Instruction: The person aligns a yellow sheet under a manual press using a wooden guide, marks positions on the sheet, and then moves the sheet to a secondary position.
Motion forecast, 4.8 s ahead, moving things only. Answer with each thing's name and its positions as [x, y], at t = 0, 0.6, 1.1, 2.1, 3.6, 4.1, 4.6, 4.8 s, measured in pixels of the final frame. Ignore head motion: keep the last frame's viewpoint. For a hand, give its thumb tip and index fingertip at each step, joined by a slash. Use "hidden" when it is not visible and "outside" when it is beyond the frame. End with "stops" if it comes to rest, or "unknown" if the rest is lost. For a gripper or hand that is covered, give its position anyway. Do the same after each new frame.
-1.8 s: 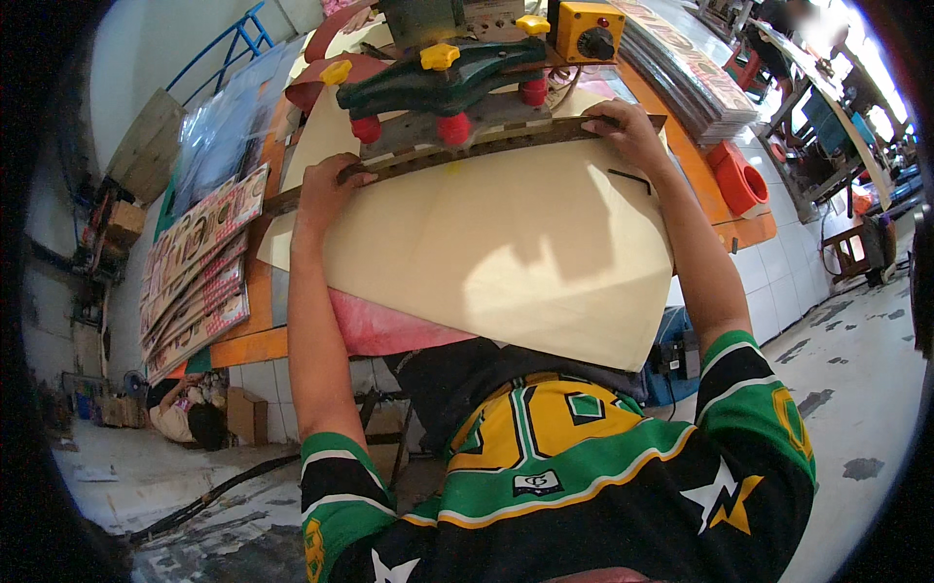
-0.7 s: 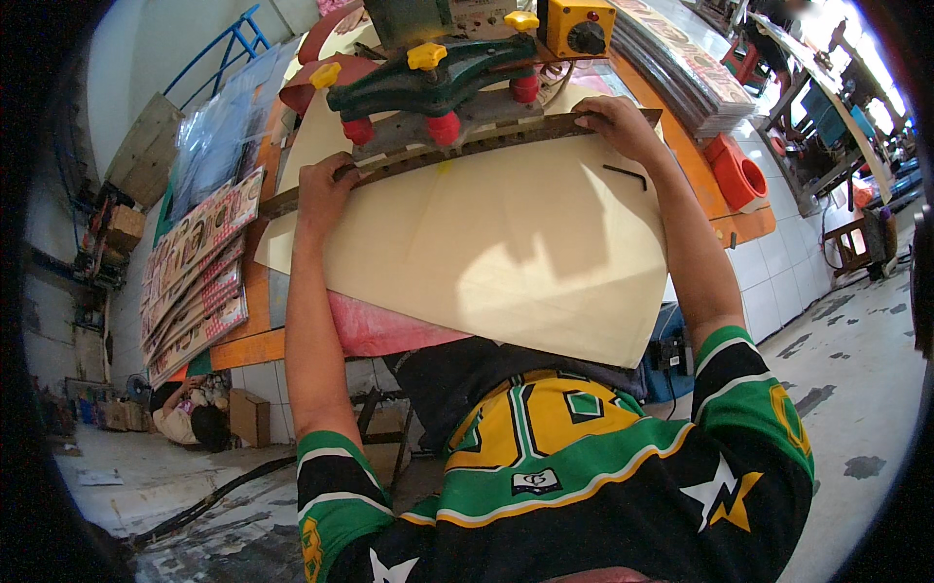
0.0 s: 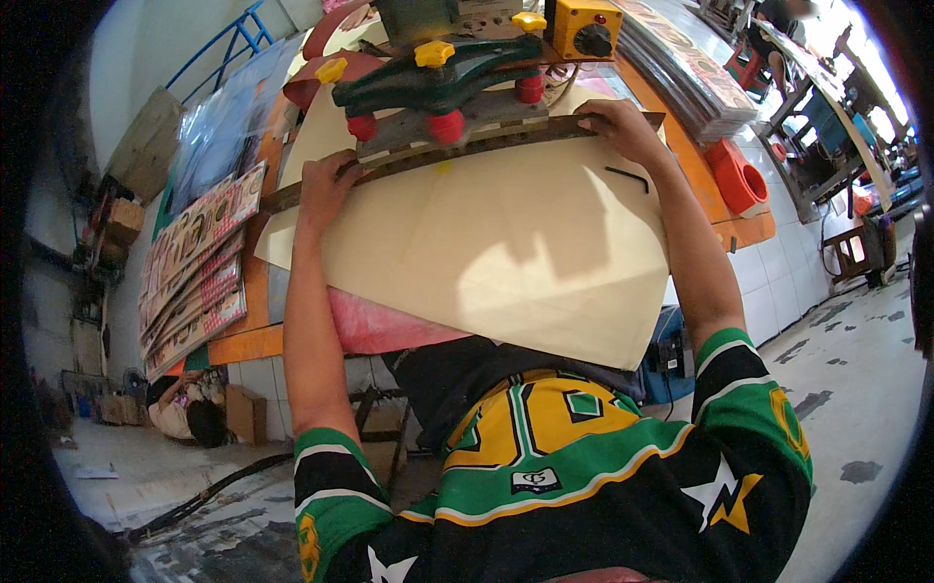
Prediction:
black hex key: [630, 173] [630, 173] [630, 173] [589, 175] [541, 160] [536, 156] stops
right hand: [584, 121]/[579, 113] [582, 120]/[574, 112] [585, 121]/[580, 109] [585, 172]/[599, 169] [535, 140]/[535, 145] [539, 162]/[553, 154] [541, 156]/[563, 150] [536, 163]/[556, 157]

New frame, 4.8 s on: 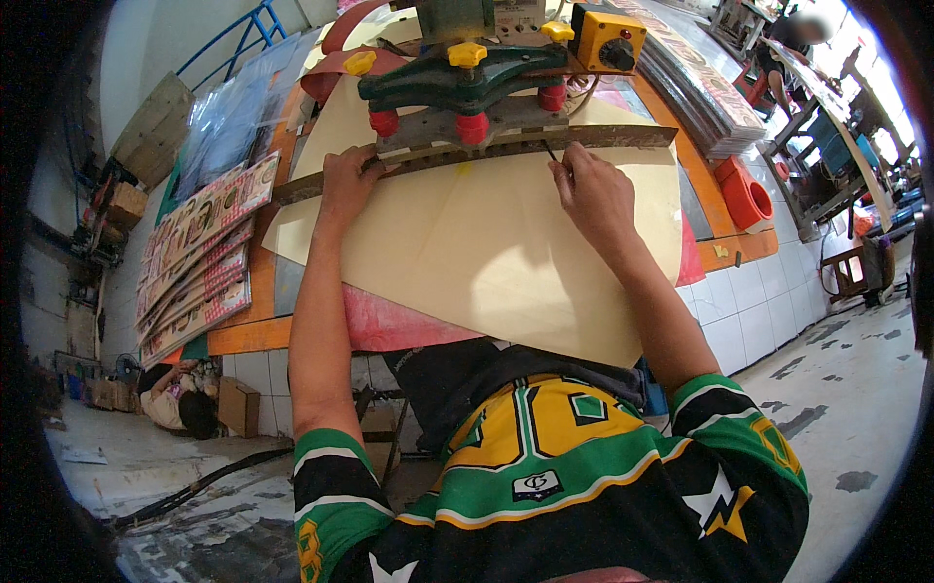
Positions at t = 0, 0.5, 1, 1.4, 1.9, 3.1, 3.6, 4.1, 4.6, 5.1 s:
right hand: [553, 170]/[574, 166] [554, 158]/[553, 164] [548, 164]/[554, 168] [564, 164]/[545, 164] [554, 173]/[569, 166] [554, 156]/[538, 159] [556, 158]/[559, 163] [563, 166]/[547, 159] [555, 165]/[567, 171] [552, 167]/[565, 177]

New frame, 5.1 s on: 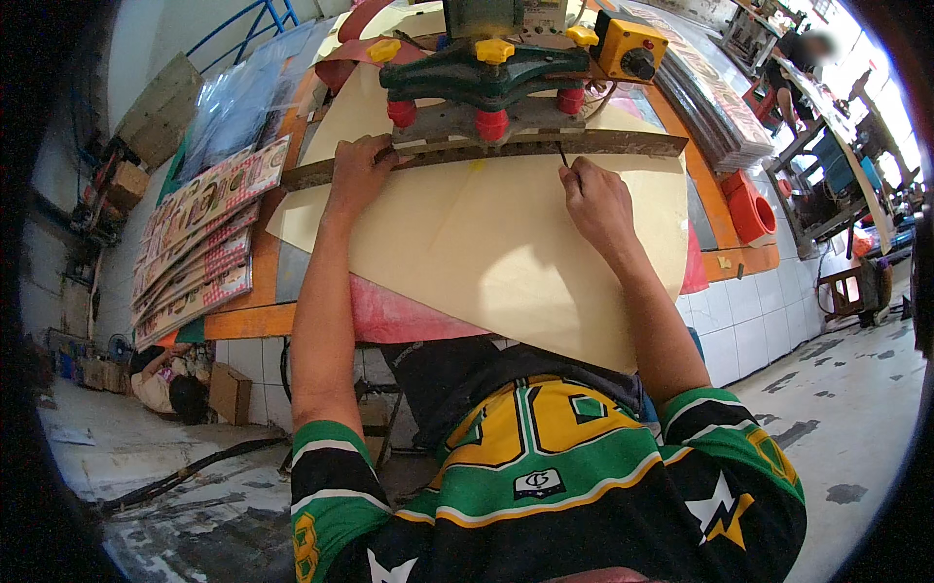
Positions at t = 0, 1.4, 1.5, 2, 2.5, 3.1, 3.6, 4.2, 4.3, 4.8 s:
black hex key: [565, 160] [480, 206] [465, 202] [417, 191] [431, 179] [423, 177] stops
left hand: [397, 157]/[389, 146] [396, 157]/[388, 144] [397, 156]/[389, 143] [397, 156]/[390, 145] [398, 155]/[392, 148] [401, 156]/[390, 144] [386, 155]/[373, 145] [382, 145]/[377, 144] [384, 148]/[380, 151] [396, 156]/[378, 150]
right hand: [565, 169]/[576, 180] [492, 214]/[490, 215] [470, 213]/[470, 214] [426, 197]/[424, 191] [435, 187]/[438, 202] [419, 179]/[413, 196] [424, 176]/[412, 186] [423, 176]/[419, 187] stops

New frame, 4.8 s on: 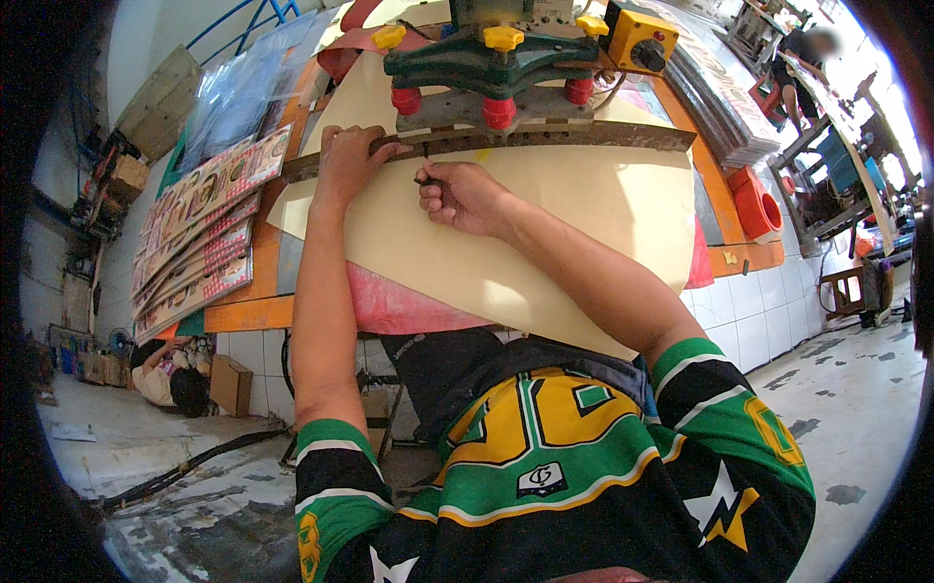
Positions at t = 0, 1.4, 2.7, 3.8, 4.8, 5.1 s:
black hex key: [428, 171] [428, 167] [425, 173] [431, 170] [407, 187] [411, 200]
left hand: [399, 145]/[381, 139] [396, 144]/[379, 136] [396, 144]/[380, 138] [396, 144]/[380, 138] [383, 147]/[361, 134] [377, 144]/[356, 137]
right hand: [426, 165]/[423, 179] [419, 164]/[422, 174] [423, 157]/[421, 166] [424, 156]/[425, 163] [403, 186]/[409, 193] [403, 188]/[404, 199]

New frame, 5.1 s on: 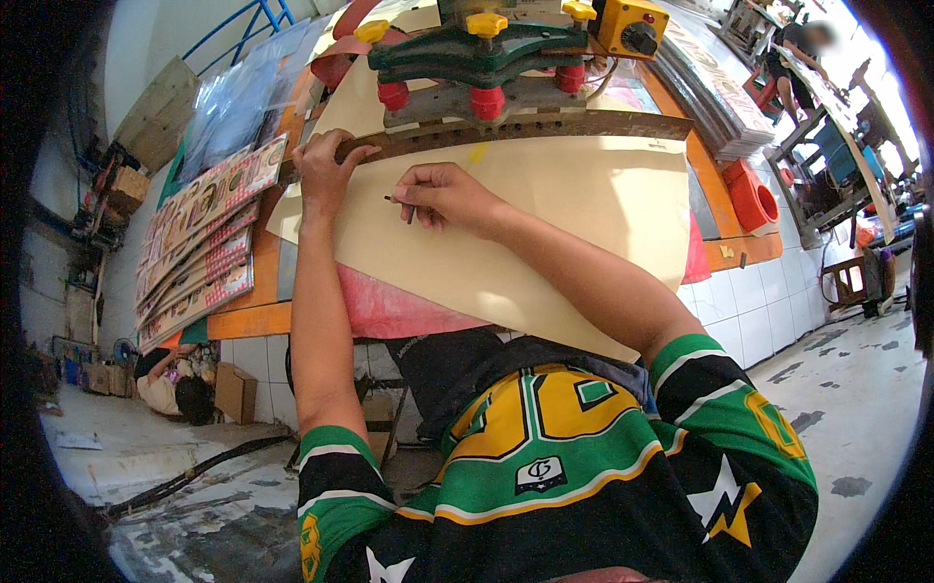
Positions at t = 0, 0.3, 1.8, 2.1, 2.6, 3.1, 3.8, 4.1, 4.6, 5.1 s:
black hex key: [406, 204] [391, 212] [423, 158] [423, 157] [422, 158] [433, 157] [417, 169] [404, 161] [400, 164] [389, 160]
left hand: [372, 150]/[351, 143] [371, 148]/[350, 143] [418, 156]/[410, 184] [418, 151]/[411, 183] [418, 149]/[411, 185] [419, 150]/[405, 185] [415, 153]/[403, 171] [399, 164]/[388, 172] [395, 183]/[388, 184] [385, 167]/[372, 167]
right hand: [397, 192]/[399, 203] [399, 198]/[393, 205] [427, 160]/[435, 148] [431, 156]/[436, 146] [429, 155]/[436, 147] [439, 165]/[446, 158] [420, 187]/[409, 172] [419, 179]/[404, 168] [424, 181]/[406, 168] [422, 148]/[417, 165]

